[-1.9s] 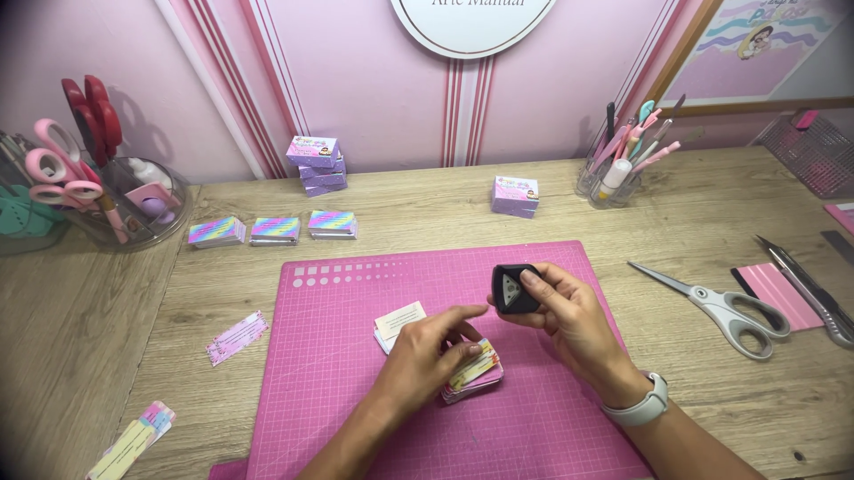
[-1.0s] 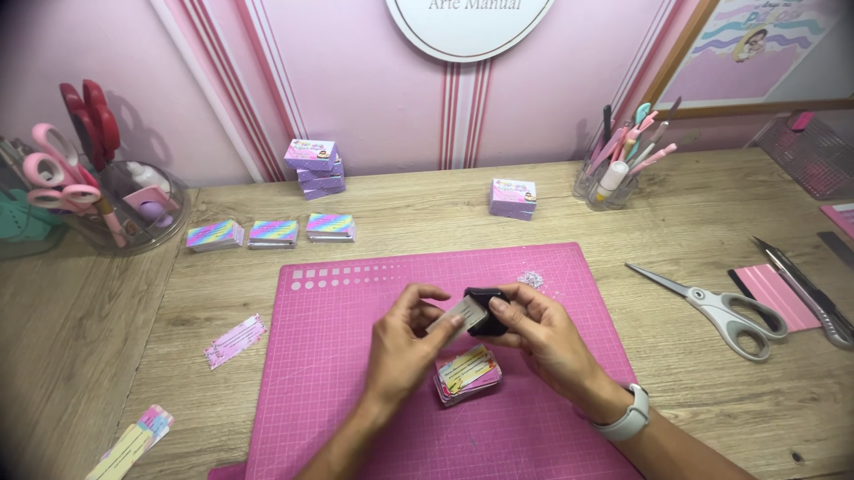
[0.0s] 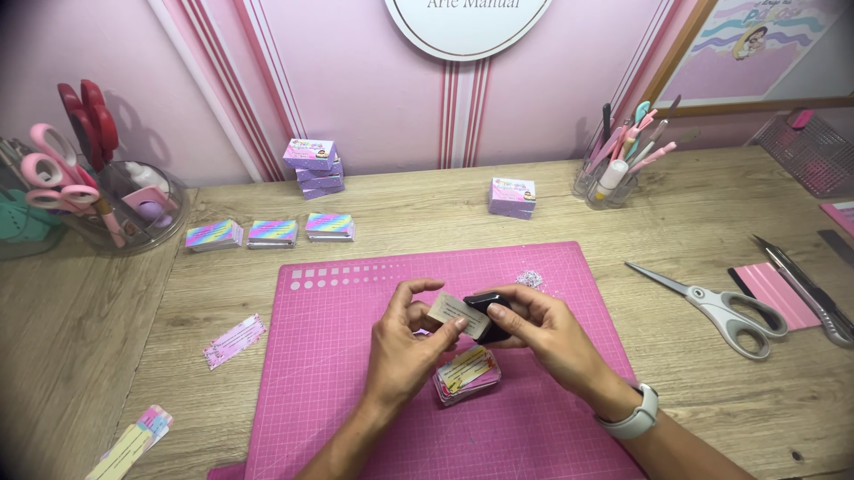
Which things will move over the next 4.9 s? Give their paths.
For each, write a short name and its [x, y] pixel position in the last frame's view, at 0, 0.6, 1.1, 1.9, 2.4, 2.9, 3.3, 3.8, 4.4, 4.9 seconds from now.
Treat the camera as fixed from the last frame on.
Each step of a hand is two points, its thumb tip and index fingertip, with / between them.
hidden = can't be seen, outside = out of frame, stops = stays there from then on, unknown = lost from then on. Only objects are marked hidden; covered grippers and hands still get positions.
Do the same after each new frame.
black corner punch: [487, 317] [500, 302] [492, 308] [489, 316] [495, 305] [515, 292] [506, 298] [505, 301] [490, 308] [489, 309]
beige printed card: [459, 315] [446, 310] [472, 322] [461, 314] [453, 309] [468, 368] stops
white card with lilac stripe: [410, 333] [410, 333] [410, 333] [410, 333] [410, 333] [410, 333] [402, 330] [409, 328] [455, 318] [461, 319]
left hand: [465, 322]/[445, 286] [444, 308]/[445, 263] [469, 323]/[467, 308] [461, 317]/[439, 286] [441, 309]/[442, 285] [411, 326]/[410, 292] [400, 342]/[393, 311] [410, 325]/[410, 312] [453, 319]/[440, 299] [468, 325]/[456, 315]
right hand: [491, 314]/[475, 298] [508, 294]/[494, 287] [498, 303]/[486, 292] [495, 309]/[481, 297] [502, 299]/[490, 288] [521, 275]/[505, 275] [511, 280]/[494, 281] [508, 283]/[493, 284] [494, 298]/[479, 289] [495, 305]/[478, 294]

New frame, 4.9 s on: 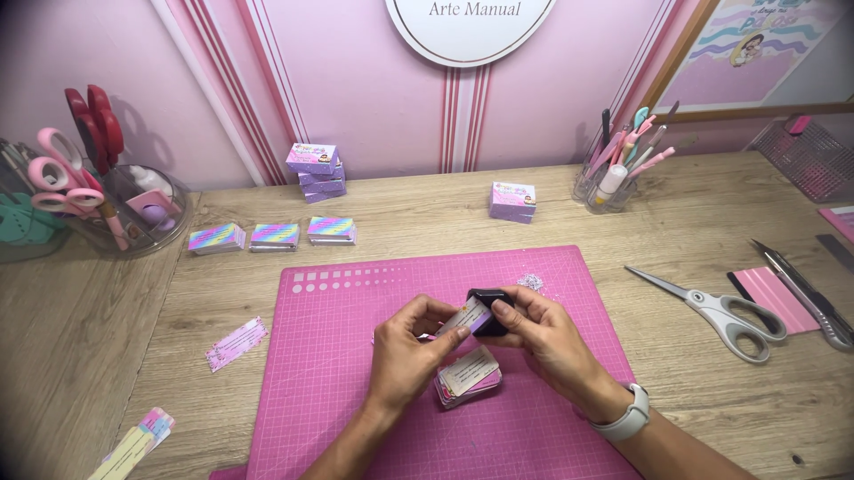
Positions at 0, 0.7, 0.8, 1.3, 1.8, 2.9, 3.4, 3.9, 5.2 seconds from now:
black corner punch: [490, 312] [483, 313] [483, 314] [491, 305] [489, 309] [489, 314] [517, 296] [523, 281] [508, 292]
white card with lilac stripe: [462, 321] [453, 309] [453, 310] [442, 312] [465, 321] [460, 315] [462, 349] [475, 368] [467, 367]
pastel blue, cream and pink card: hidden hidden hidden hidden hidden hidden [394, 332] [394, 332] [431, 314]
left hand: [469, 328]/[457, 318] [457, 313]/[430, 290] [458, 314]/[436, 291] [436, 311]/[440, 276] [465, 318]/[460, 312] [458, 317]/[443, 298] [463, 336]/[469, 310] [487, 349]/[470, 332] [437, 314]/[422, 293]
right hand: [495, 308]/[479, 297] [490, 316]/[477, 300] [490, 315]/[473, 298] [500, 305]/[491, 289] [496, 311]/[483, 293] [493, 315]/[481, 301] [528, 278]/[514, 283] [526, 279]/[523, 265] [519, 283]/[506, 278]

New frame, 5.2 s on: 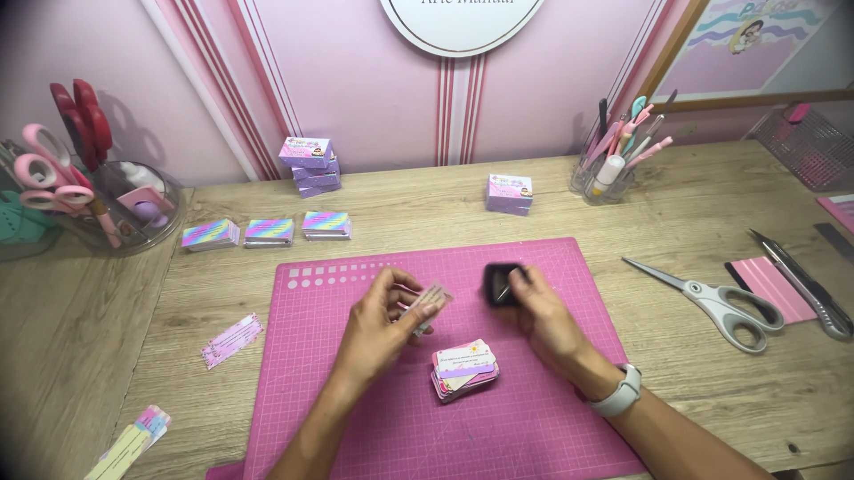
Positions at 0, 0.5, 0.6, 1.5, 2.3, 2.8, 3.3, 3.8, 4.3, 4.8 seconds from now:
black corner punch: [504, 284] [482, 300] [481, 300] [488, 302] [482, 305] [487, 326] [489, 329] [494, 318] [480, 301] [487, 294]
pastel blue, cream and pink card: [426, 308] [453, 309] [452, 309] [452, 311] [453, 308] [442, 299] [444, 302] [436, 297] [447, 306] [444, 306]
left hand: [433, 307]/[417, 287] [454, 318]/[449, 294] [458, 316]/[455, 297] [448, 311]/[448, 286] [457, 316]/[446, 276] [448, 309]/[424, 297] [453, 312]/[431, 297] [442, 306]/[418, 295] [456, 311]/[444, 300] [451, 311]/[440, 302]
right hand: [515, 275]/[501, 270] [489, 302]/[478, 293] [489, 303]/[478, 292] [493, 301]/[484, 290] [489, 304]/[478, 293] [491, 314]/[472, 309] [490, 320]/[471, 309] [500, 308]/[482, 296] [491, 308]/[491, 290] [497, 298]/[490, 284]

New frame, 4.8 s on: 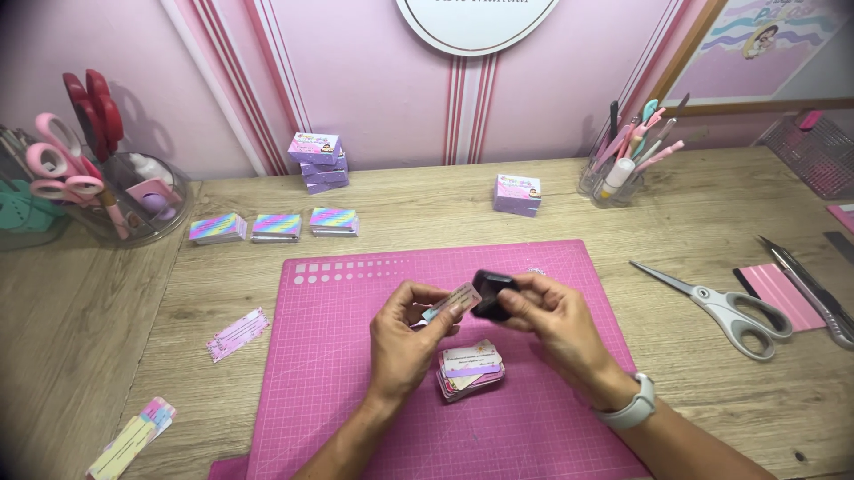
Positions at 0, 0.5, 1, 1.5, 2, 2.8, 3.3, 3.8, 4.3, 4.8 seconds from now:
black corner punch: [494, 295] [493, 300] [484, 310] [493, 298] [486, 303] [515, 279] [508, 287] [490, 304] [489, 303] [498, 299]
pastel blue, cream and pink card: [451, 305] [449, 298] [458, 303] [453, 306] [460, 309] [465, 357] stops
purple printed card: hidden hidden hidden hidden hidden hidden [395, 322] [454, 308] [461, 309] [452, 302]
left hand: [458, 311]/[447, 302] [447, 307]/[431, 283] [457, 309]/[438, 273] [453, 307]/[436, 291] [466, 313]/[459, 304] [459, 351]/[444, 346] [397, 328]/[387, 310] [452, 316]/[447, 290] [465, 315]/[460, 297] [447, 316]/[440, 266]
right hand: [504, 299]/[497, 285] [494, 294]/[484, 285] [485, 307]/[477, 294] [496, 290]/[486, 281] [492, 307]/[487, 297] [528, 276]/[519, 269] [518, 276]/[508, 277] [493, 295]/[483, 288] [490, 297]/[480, 285] [502, 290]/[490, 271]

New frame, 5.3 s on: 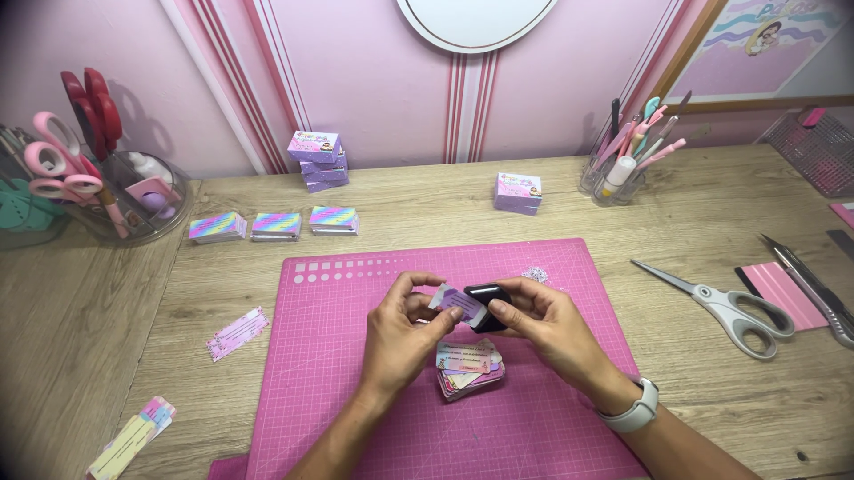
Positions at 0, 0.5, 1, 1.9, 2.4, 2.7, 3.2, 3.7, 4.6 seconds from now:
black corner punch: [487, 307] [488, 303] [510, 288] [510, 287] [504, 296] [503, 296] [529, 280] stops
pastel blue, cream and pink card: [463, 357] [463, 357] [463, 357] [463, 357] [463, 357] [463, 357] [463, 357] [459, 339] [406, 400]
purple printed card: [458, 305] [460, 301] [480, 299] [483, 294] [474, 292] [473, 289] [436, 328] [441, 308] [472, 363]
left hand: [459, 312]/[441, 280] [460, 304]/[445, 285] [486, 305]/[477, 280] [481, 303]/[478, 280] [475, 295]/[462, 268] [477, 292]/[459, 263] [439, 327]/[453, 317] [438, 351]/[452, 295] [417, 325]/[415, 289]
right hand: [487, 302]/[478, 285] [489, 297]/[482, 286] [514, 277]/[502, 267] [511, 281]/[503, 274] [509, 290]/[500, 276] [504, 290]/[495, 277] [541, 265]/[524, 265] [534, 268]/[519, 271] [534, 267]/[520, 270]

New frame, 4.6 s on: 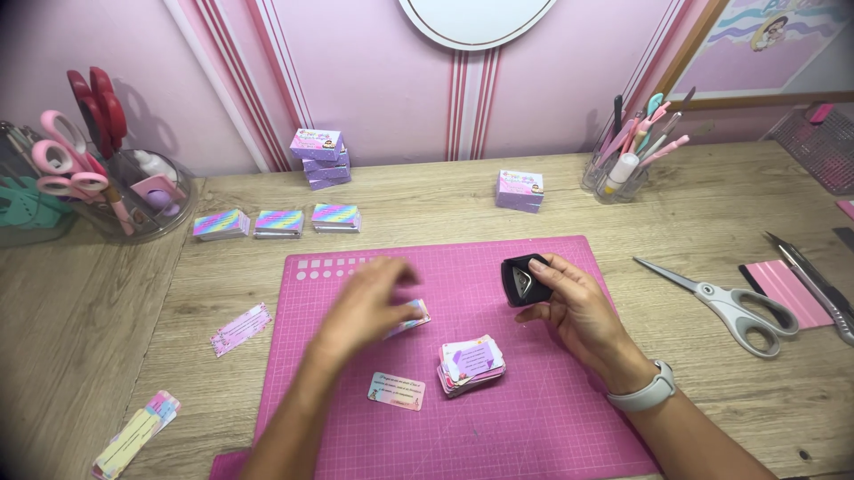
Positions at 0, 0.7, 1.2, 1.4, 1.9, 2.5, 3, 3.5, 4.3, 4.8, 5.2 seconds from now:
black corner punch: [526, 279] [518, 286] [505, 288] [509, 285] [506, 289] [500, 294] [505, 287] [509, 282] [503, 293] [525, 270] [513, 281]
rainbow striped card: [411, 315] [398, 313] [479, 296] [486, 288] [466, 292] [472, 289] [476, 294] [481, 289] [474, 288] [474, 358] [474, 358]
orange printed card: hidden [382, 322] [382, 322] [382, 322] [382, 322] [382, 322] [382, 322] [382, 322] [382, 322] [396, 317] [406, 313]
left hand: [418, 321]/[416, 286] [393, 310]/[393, 304] [473, 297]/[476, 279] [483, 308]/[480, 277] [467, 298]/[461, 248] [479, 290]/[456, 264] [477, 287]/[465, 271] [483, 301]/[480, 275] [471, 285]/[458, 260] [468, 330]/[471, 281] [406, 319]/[404, 303]
right hand: [535, 264]/[521, 267] [524, 270]/[510, 274] [508, 278]/[498, 273] [514, 276]/[504, 272] [511, 281]/[500, 269] [500, 285]/[491, 276] [510, 279]/[498, 270] [515, 274]/[505, 268] [504, 283]/[495, 275] [535, 261]/[525, 258] [522, 270]/[511, 268]

